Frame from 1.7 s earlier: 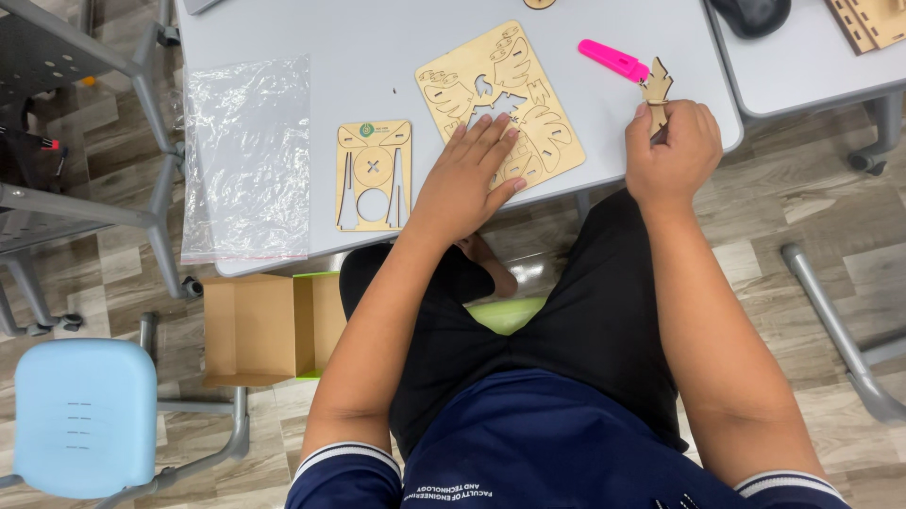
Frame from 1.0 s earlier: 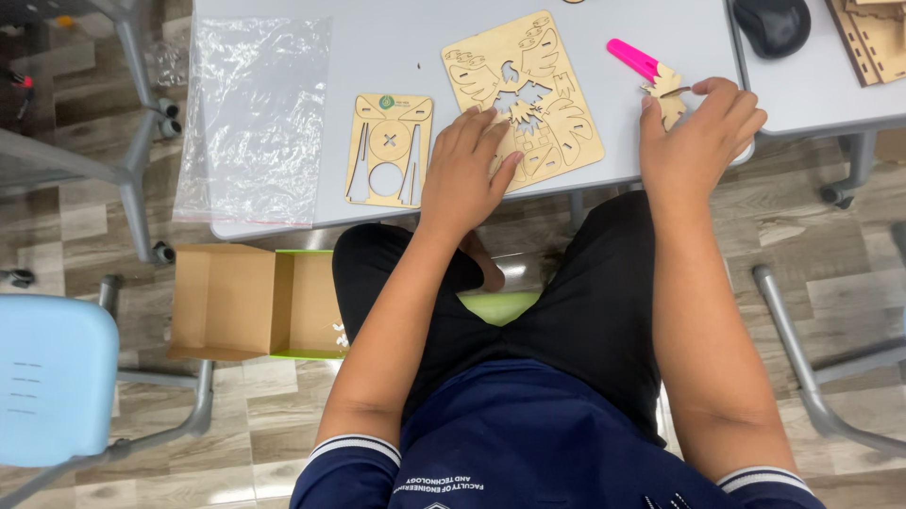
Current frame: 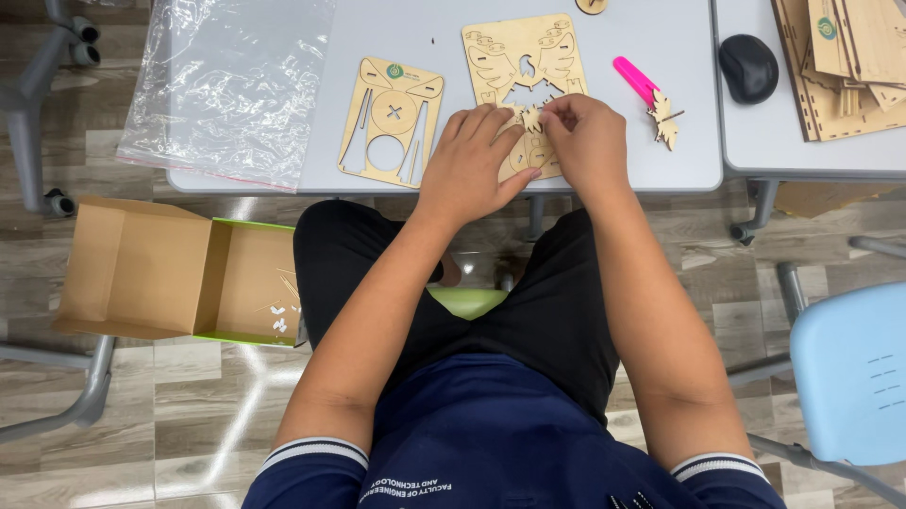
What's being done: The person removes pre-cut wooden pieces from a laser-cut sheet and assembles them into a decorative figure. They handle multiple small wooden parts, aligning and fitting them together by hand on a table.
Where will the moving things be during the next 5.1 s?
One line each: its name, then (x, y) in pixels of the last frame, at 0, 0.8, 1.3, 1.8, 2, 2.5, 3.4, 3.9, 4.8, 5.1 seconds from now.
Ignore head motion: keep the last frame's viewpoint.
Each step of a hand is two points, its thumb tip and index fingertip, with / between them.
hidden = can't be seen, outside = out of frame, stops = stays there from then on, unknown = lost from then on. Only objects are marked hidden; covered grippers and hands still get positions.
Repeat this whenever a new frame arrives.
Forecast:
right hand: (548, 114)/(550, 111) (542, 130)/(555, 115) (542, 125)/(552, 115) (547, 117)/(556, 115) (546, 116)/(556, 114) (546, 113)/(556, 116) (544, 130)/(554, 113) (550, 133)/(555, 122) stops

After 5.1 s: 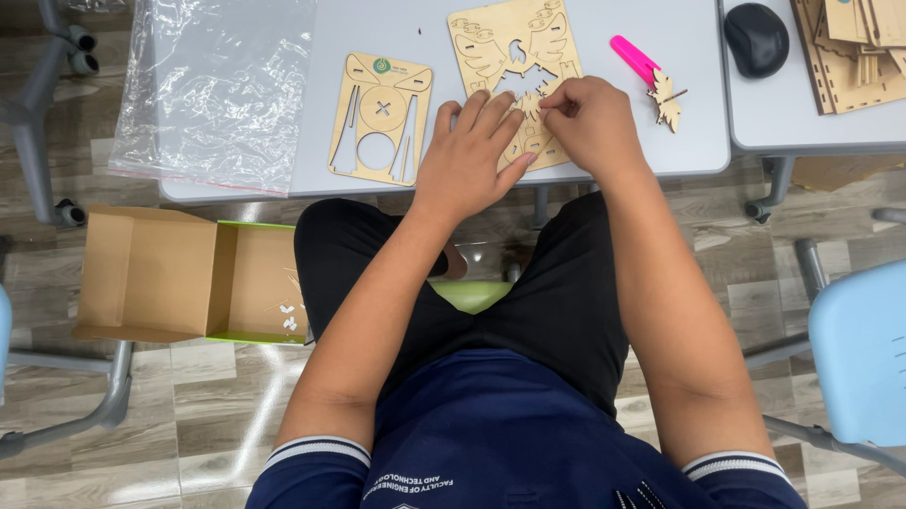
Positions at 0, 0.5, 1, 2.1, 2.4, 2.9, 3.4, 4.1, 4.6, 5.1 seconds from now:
jagged wooden eagle body piece: (662, 100) (662, 100) (662, 100) (667, 100) (634, 86) (509, 125) (510, 138) (512, 132) (507, 133) (487, 130)
wooden eagle head piece: (675, 95) (675, 95) (675, 95) (679, 93) (644, 83) (516, 132) (521, 144) (537, 139) (520, 147) (529, 146)
left hand: (531, 155)/(515, 111) (532, 155)/(524, 109) (530, 156)/(519, 112) (536, 162)/(523, 111) (531, 143)/(517, 107) (502, 121)/(499, 120) (508, 131)/(493, 144) (502, 124)/(500, 131) (501, 125)/(497, 136) (488, 114)/(482, 129)
right hand: (545, 113)/(548, 105) (546, 140)/(539, 103) (541, 151)/(537, 114) (694, 104)/(686, 85) (650, 95)/(649, 87) (517, 139)/(519, 125) (529, 154)/(527, 140) (539, 150)/(540, 132) (524, 147)/(525, 138) (544, 135)/(545, 127)

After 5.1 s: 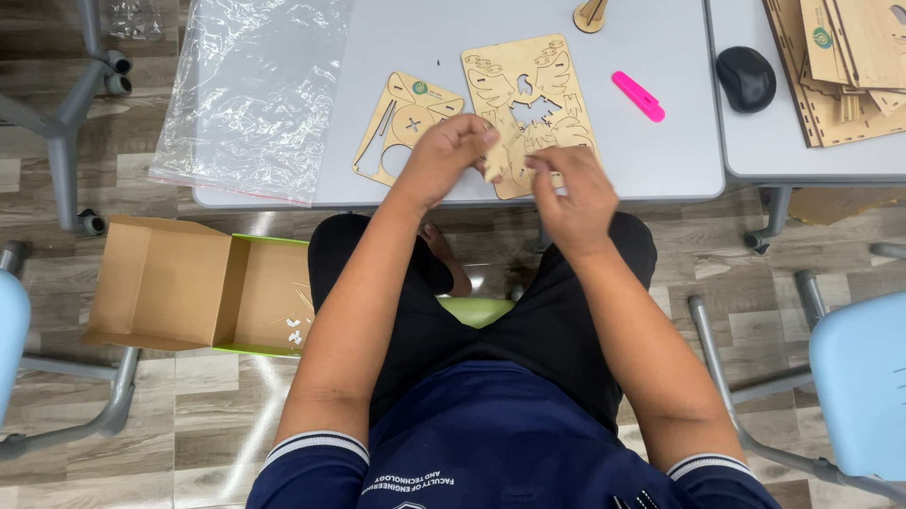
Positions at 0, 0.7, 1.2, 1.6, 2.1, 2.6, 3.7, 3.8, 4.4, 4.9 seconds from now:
jagged wooden eagle body piece: (494, 153) (491, 127) (491, 111) (495, 116) (502, 116) (508, 113) (534, 85) (535, 96) (529, 106) (529, 109)
wooden eagle head piece: (532, 165) (572, 103) (523, 76) (521, 83) stops
left hand: (495, 137)/(490, 151) (485, 132)/(484, 109) (487, 128)/(487, 98) (489, 129)/(493, 104) (499, 125)/(500, 98) (503, 129)/(501, 97) (521, 143)/(506, 84) (522, 145)/(508, 82) (535, 162)/(520, 118) (538, 165)/(526, 121)
right hand: (546, 156)/(546, 149) (578, 102)/(580, 105) (528, 69)/(532, 62) (528, 82)/(529, 69) (527, 82)/(529, 70) (544, 95)/(537, 75) (567, 85)/(567, 81) (562, 89)/(561, 89) (549, 126)/(547, 100) (552, 121)/(543, 103)

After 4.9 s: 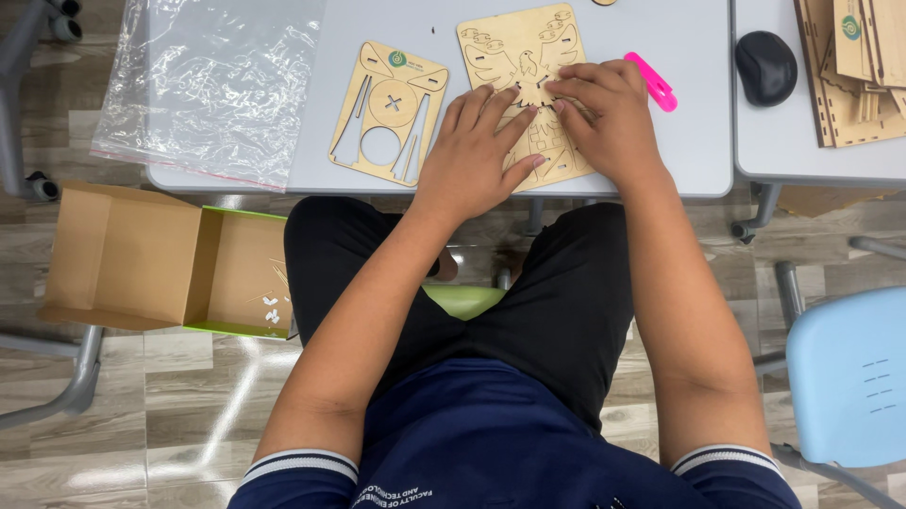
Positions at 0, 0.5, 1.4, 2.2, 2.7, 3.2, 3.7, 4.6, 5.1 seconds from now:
left hand: (541, 158)/(530, 107) (537, 154)/(516, 111) (522, 142)/(511, 104) (504, 136)/(500, 107) (495, 139)/(504, 101) (498, 138)/(500, 104) (524, 146)/(530, 106) (527, 149)/(523, 115) (517, 141)/(511, 114)
right hand: (558, 108)/(550, 87) (552, 108)/(546, 91) (559, 110)/(555, 91) (554, 114)/(555, 95) (555, 113)/(551, 97) (558, 120)/(548, 100) (560, 121)/(550, 106) (559, 123)/(552, 114) (613, 91)/(613, 77)

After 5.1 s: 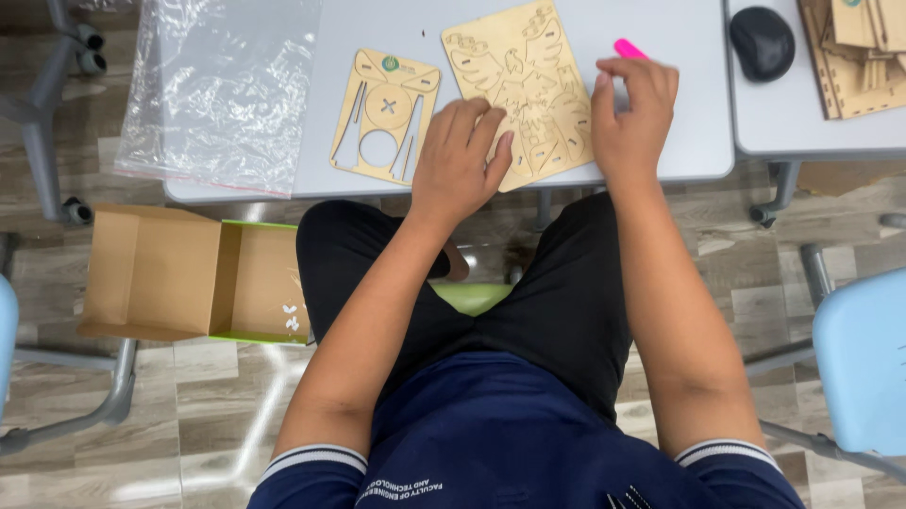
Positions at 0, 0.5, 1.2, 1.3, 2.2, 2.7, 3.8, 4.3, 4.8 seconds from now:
large laser-cut wooden eagle sheet: (521, 95) (521, 98) (520, 97) (520, 97) (522, 92) (521, 112) (531, 129) stops
jagged wooden eagle body piece: (521, 89) (521, 89) (521, 89) (521, 89) (521, 89) (523, 106) (531, 122) stops
wooden eagle head piece: (512, 62) (512, 62) (512, 62) (512, 62) (512, 62) (518, 81) (524, 96) stops
small spiky wooden tail piece: (529, 113) (529, 113) (529, 113) (529, 113) (532, 124) (533, 131) (537, 148) stops
left hand: (508, 134)/(501, 108) (522, 195)/(512, 163) (522, 196)/(510, 165) (529, 194)/(514, 153) (539, 199)/(541, 133) (523, 189)/(538, 153) (467, 242)/(456, 204) (469, 187)/(541, 194) (533, 194)/(543, 195)
right hand: (602, 78)/(601, 64) (591, 123)/(602, 100) (570, 138)/(581, 114) (570, 138)/(583, 111) (563, 153)/(563, 110) (546, 185)/(549, 140) (631, 198)/(568, 189) (618, 207)/(645, 177) (618, 211)/(631, 190)

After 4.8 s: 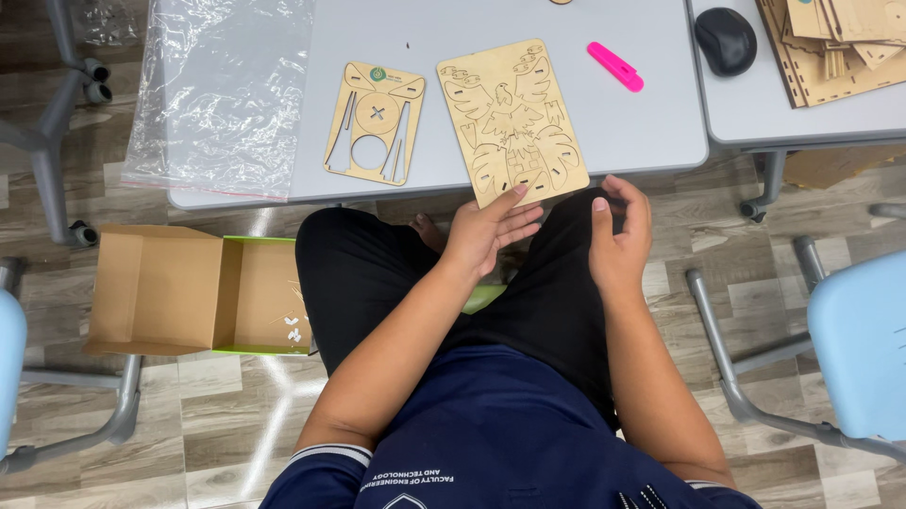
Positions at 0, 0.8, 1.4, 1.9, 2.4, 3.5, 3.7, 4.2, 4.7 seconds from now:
small spiky wooden tail piece: (520, 141) (522, 144) (519, 145) (515, 142) (511, 145) (502, 140) stops
left hand: (518, 188)/(528, 190) (529, 191)/(542, 193) (526, 189)/(538, 188) (520, 185)/(534, 184) (515, 188)/(528, 188) (497, 184)/(507, 186) (497, 186)/(505, 186) (495, 183)/(503, 187) (239, 195)/(225, 187)
right hand: (599, 200)/(610, 180) (572, 227)/(571, 216) (563, 236)/(560, 225) (563, 233)/(558, 223) (575, 208)/(556, 209) (547, 173)/(530, 192) (542, 178)/(528, 193) (533, 184)/(518, 194) (497, 202)/(474, 205)

